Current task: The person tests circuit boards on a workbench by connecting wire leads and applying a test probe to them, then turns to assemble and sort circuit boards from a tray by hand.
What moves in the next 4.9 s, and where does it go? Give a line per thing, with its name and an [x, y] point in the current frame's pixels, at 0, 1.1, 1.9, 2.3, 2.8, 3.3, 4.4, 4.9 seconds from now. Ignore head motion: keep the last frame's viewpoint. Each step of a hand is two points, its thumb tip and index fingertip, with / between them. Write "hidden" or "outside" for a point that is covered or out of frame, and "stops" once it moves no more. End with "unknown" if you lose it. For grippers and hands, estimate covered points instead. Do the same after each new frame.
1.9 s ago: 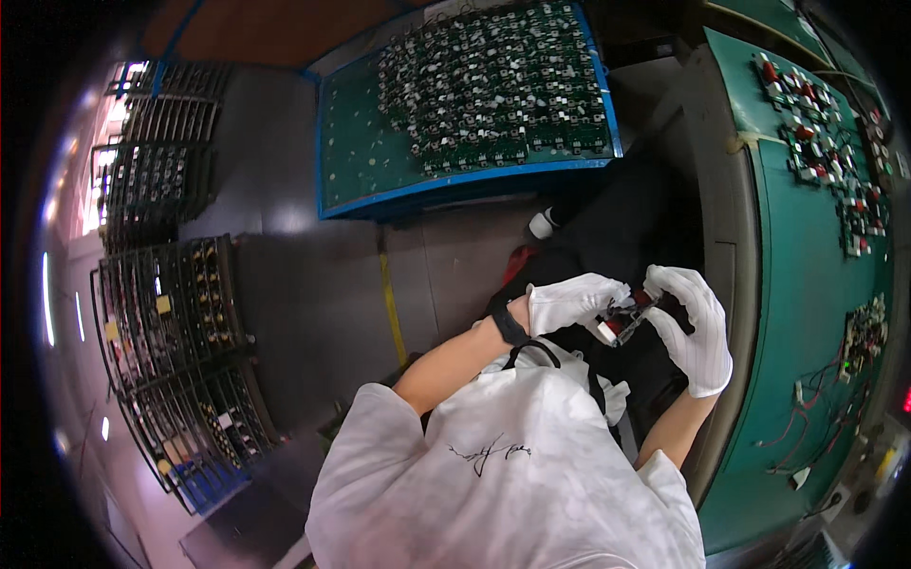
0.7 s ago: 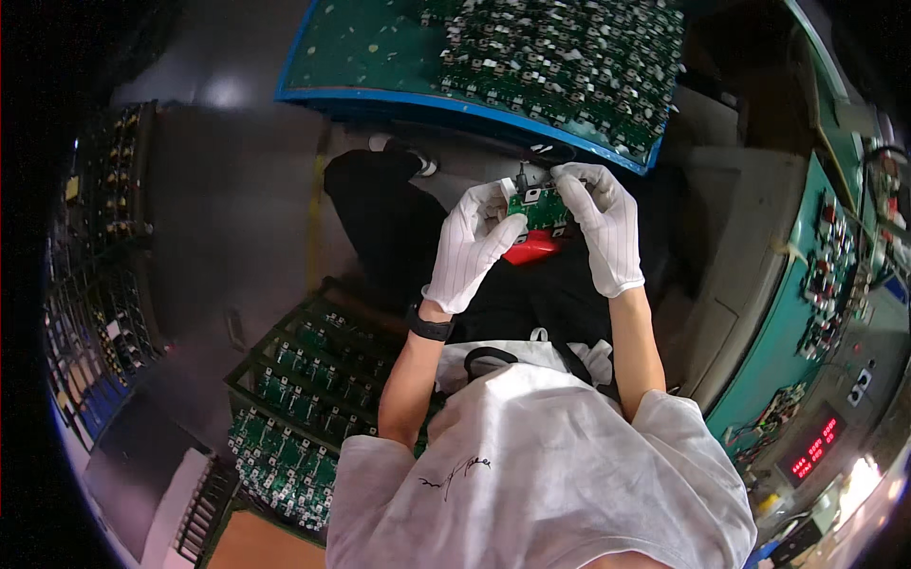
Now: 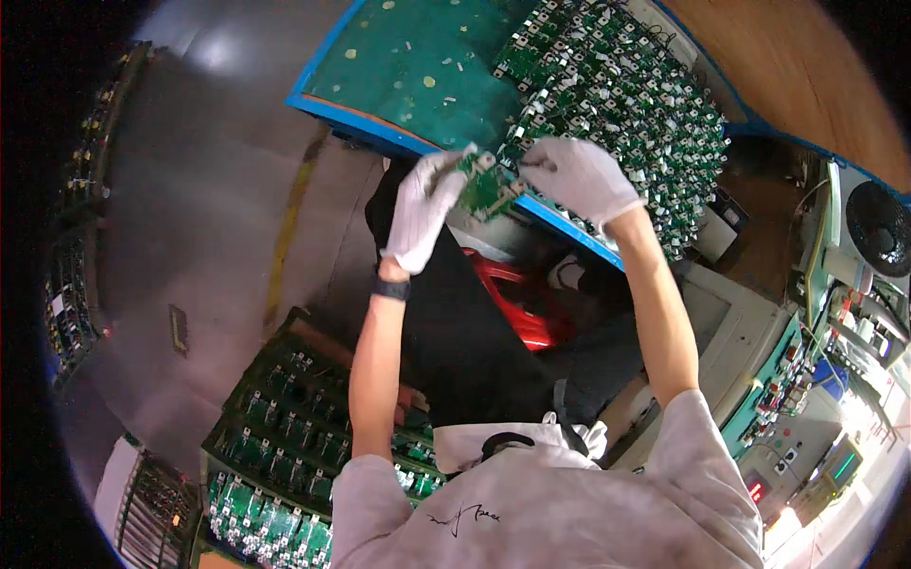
green circuit board with red and white components: [488, 186] [506, 82] [513, 77] [512, 79] [513, 81] [515, 80] hidden hidden
left hand: [460, 174]/[468, 155] [478, 70]/[470, 66] [487, 77]/[478, 70] [492, 89]/[476, 74] [493, 90]/[479, 73] [496, 90]/[478, 72] [486, 86]/[465, 71] [468, 118]/[455, 100]
right hand: [525, 169]/[537, 168] [510, 35]/[525, 35] [510, 29]/[527, 36] [510, 32]/[522, 36] [511, 33]/[526, 35] [624, 118]/[628, 112] [590, 386]/[592, 379] [769, 420]/[782, 417]

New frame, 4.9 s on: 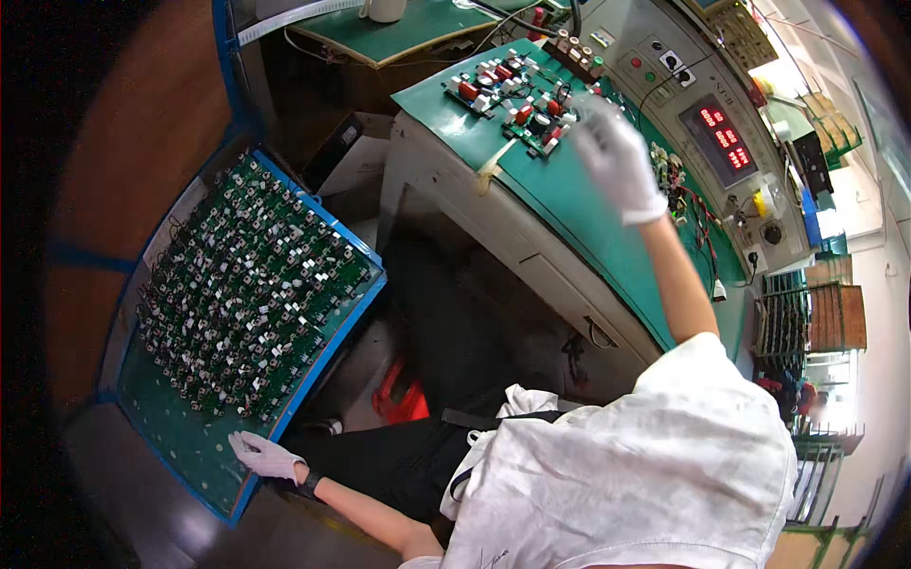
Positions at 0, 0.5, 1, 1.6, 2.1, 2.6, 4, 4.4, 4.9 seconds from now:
green circuit board with red and white components: [538, 124] [534, 128] [336, 359] [226, 438] [228, 406] [228, 405] [231, 398] hidden hidden
left hand: [240, 432]/[231, 434] [341, 333]/[335, 319] [345, 355]/[288, 321] [232, 445]/[230, 444] [223, 416]/[224, 424] [225, 415]/[225, 423] [230, 413]/[223, 418] [220, 467]/[217, 456] [305, 359]/[299, 348]
right hand: [570, 135]/[573, 108] [552, 92]/[549, 92] [328, 340]/[321, 317] [198, 433]/[203, 419] [194, 395]/[205, 383] [197, 388]/[208, 384] [219, 353]/[214, 353] [446, 285]/[439, 272] [523, 76]/[519, 81]

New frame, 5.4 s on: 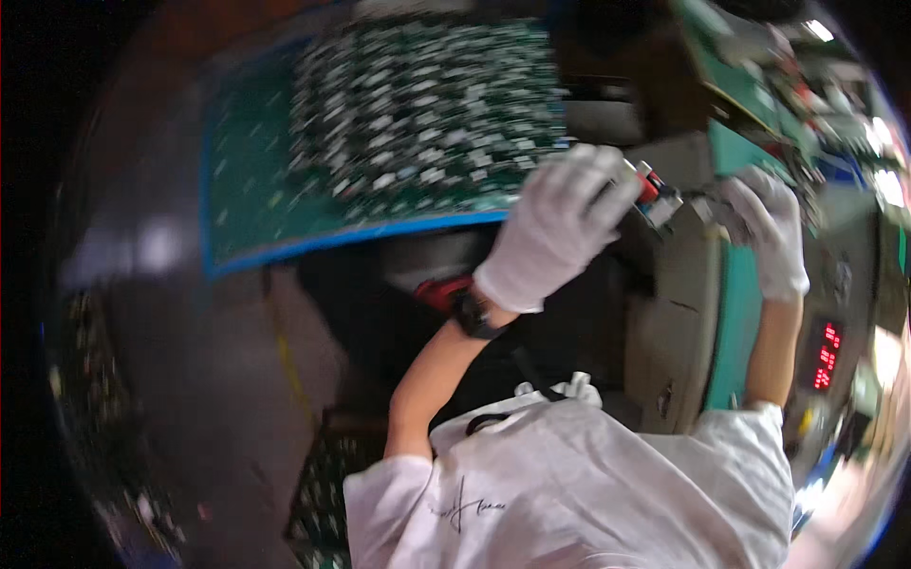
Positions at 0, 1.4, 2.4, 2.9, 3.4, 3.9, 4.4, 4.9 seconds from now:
green circuit board with red and white components: [648, 193] [331, 188] [337, 189] [339, 187] hidden hidden hidden hidden
left hand: [605, 235]/[631, 176] [321, 189]/[312, 185] [329, 192]/[312, 186] [326, 201]/[308, 192] [403, 225]/[404, 212] [437, 248]/[434, 245] [429, 259]/[430, 252] [458, 241]/[459, 236]
right hand: [730, 175]/[715, 191] [294, 161]/[309, 172] [287, 158]/[304, 168] [386, 138]/[378, 131] [662, 303]/[659, 293] [767, 344]/[766, 336] [778, 273]/[775, 267] [820, 284]/[813, 280]

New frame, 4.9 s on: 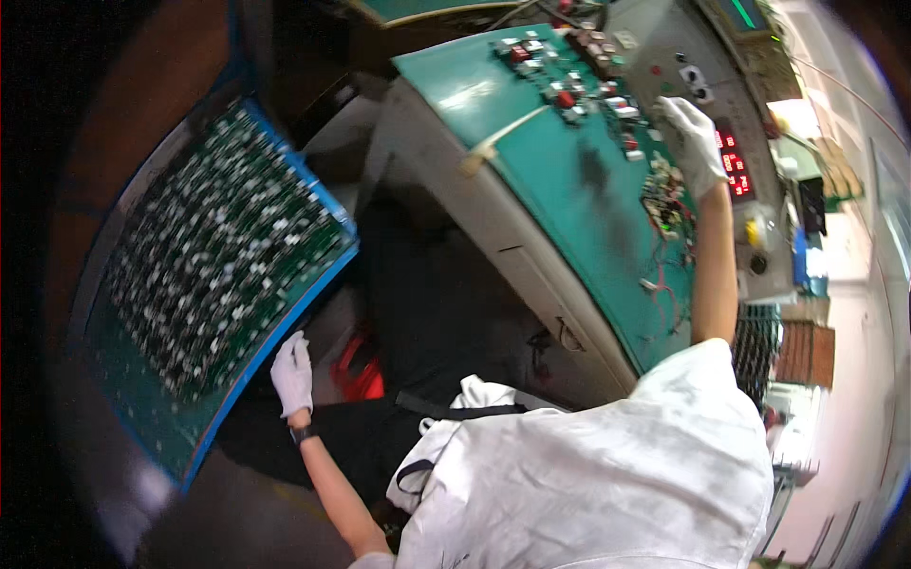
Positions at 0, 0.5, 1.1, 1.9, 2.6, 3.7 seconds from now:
green circuit board with red and white components: [628, 128] [370, 261] [199, 397] [213, 382] [211, 383] [201, 398]
left hand: [302, 337]/[303, 330] [372, 287]/[347, 245] [197, 411]/[191, 407] [209, 393]/[205, 392] [214, 392]/[201, 395] [202, 419]/[193, 419]
right hand: [666, 106]/[657, 107] [382, 201]/[416, 214] [167, 421]/[174, 409] [173, 392]/[187, 384] [171, 390]/[183, 375] [401, 288]/[401, 283]

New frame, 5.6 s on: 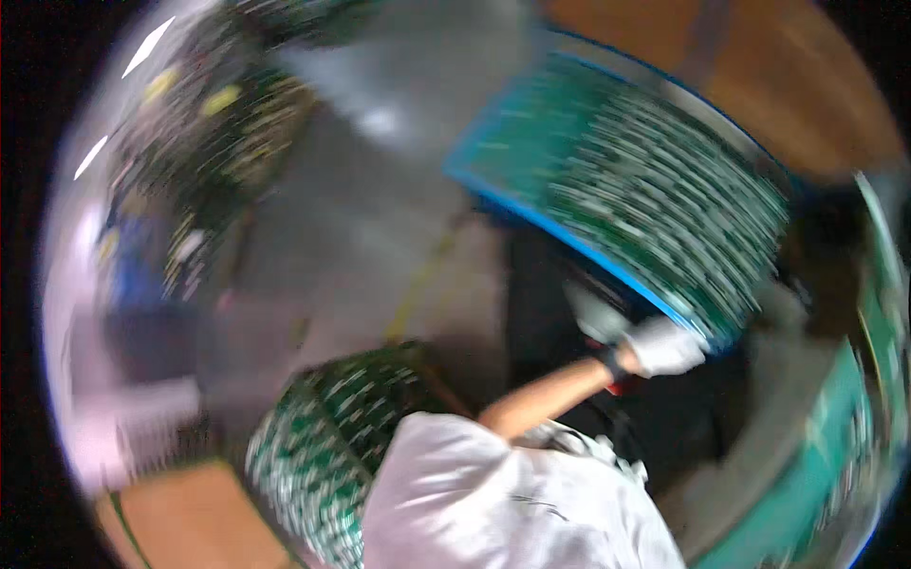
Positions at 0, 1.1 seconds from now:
left hand: [697, 357]/[700, 349] [627, 163]/[608, 142]
right hand: [869, 468]/[876, 454] [683, 150]/[688, 151]

